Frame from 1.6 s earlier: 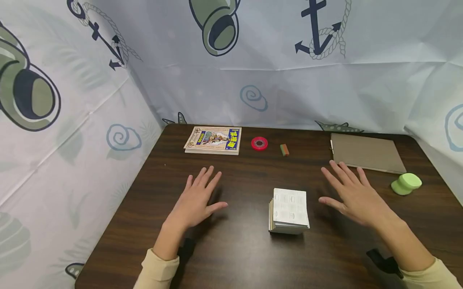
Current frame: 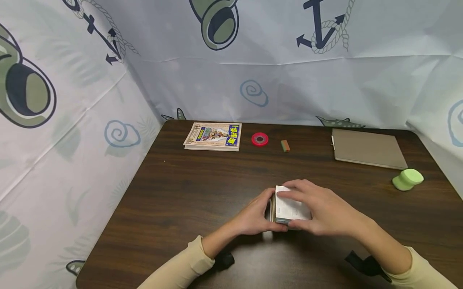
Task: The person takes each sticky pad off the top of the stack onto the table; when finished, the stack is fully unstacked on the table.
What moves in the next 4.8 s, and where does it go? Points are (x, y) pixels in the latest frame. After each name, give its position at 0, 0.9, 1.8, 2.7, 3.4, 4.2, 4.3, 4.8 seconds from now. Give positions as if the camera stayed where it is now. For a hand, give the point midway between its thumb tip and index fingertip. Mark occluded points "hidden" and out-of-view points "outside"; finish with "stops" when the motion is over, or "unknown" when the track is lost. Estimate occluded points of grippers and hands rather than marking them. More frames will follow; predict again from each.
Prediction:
white sticky pad: (291, 206) (309, 168) stops
bluish-white sticky pad: hidden (292, 207) (292, 207) (290, 209) (313, 188) (347, 178) stops
right hand: (278, 209) (296, 170) (291, 166) (277, 212) (299, 190) (335, 180) (335, 180) (327, 180)

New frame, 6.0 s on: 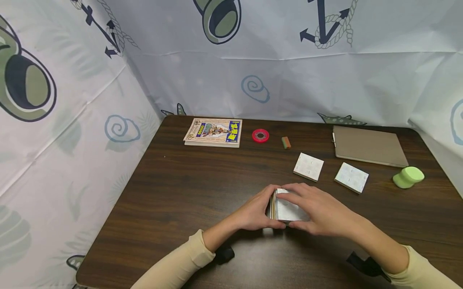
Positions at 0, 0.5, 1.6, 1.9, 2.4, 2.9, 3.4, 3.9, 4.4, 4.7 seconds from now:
greenish-white sticky pad: (292, 208) (326, 196) (388, 203) (388, 203) (393, 204) stops
blue sticky pad: hidden (292, 206) (292, 206) (292, 206) (292, 206) (292, 206) (289, 208) (305, 199) (329, 198) (325, 202)
right hand: (278, 210) (310, 198) (372, 200) (372, 198) (336, 195) (283, 211) (275, 210) (290, 201) (313, 198) (310, 202)

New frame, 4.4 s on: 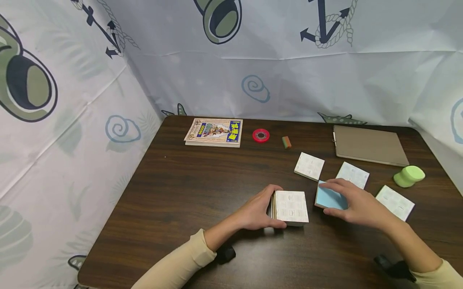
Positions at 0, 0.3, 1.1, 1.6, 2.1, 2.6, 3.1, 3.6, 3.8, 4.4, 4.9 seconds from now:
cream-white sticky pad: (292, 206) (292, 206) (292, 206) (292, 206) (291, 208) (290, 208) (321, 198) (364, 218) (368, 224) (367, 223) (369, 219)
right hand: (314, 197) (311, 202) (311, 202) (292, 198) (278, 212) (277, 210) (306, 200) (349, 218) (352, 224) (353, 225) (327, 208)

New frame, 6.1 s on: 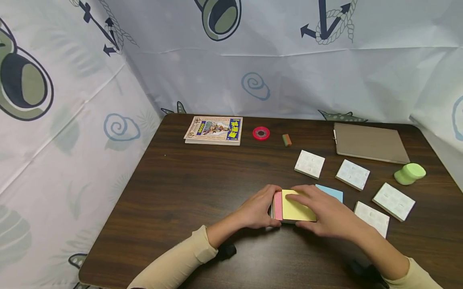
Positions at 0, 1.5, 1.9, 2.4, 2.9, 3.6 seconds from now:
yellow sticky pad: (297, 207) (321, 237) stops
pink sticky pad: (278, 206) (278, 206) (278, 206) (278, 206) (285, 209) (330, 201)
right hand: (285, 210) (307, 240) (306, 229) (281, 213) (273, 210) (317, 202)

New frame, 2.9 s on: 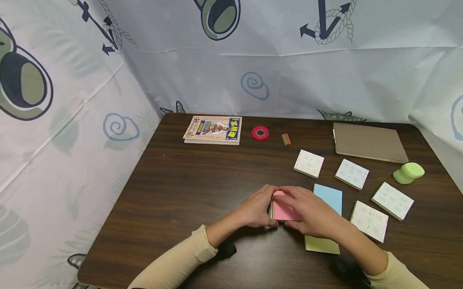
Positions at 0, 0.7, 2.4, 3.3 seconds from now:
pink sticky pad: (285, 209) (330, 201) (435, 211) (435, 211)
right hand: (273, 210) (316, 201) (386, 196) (274, 211)

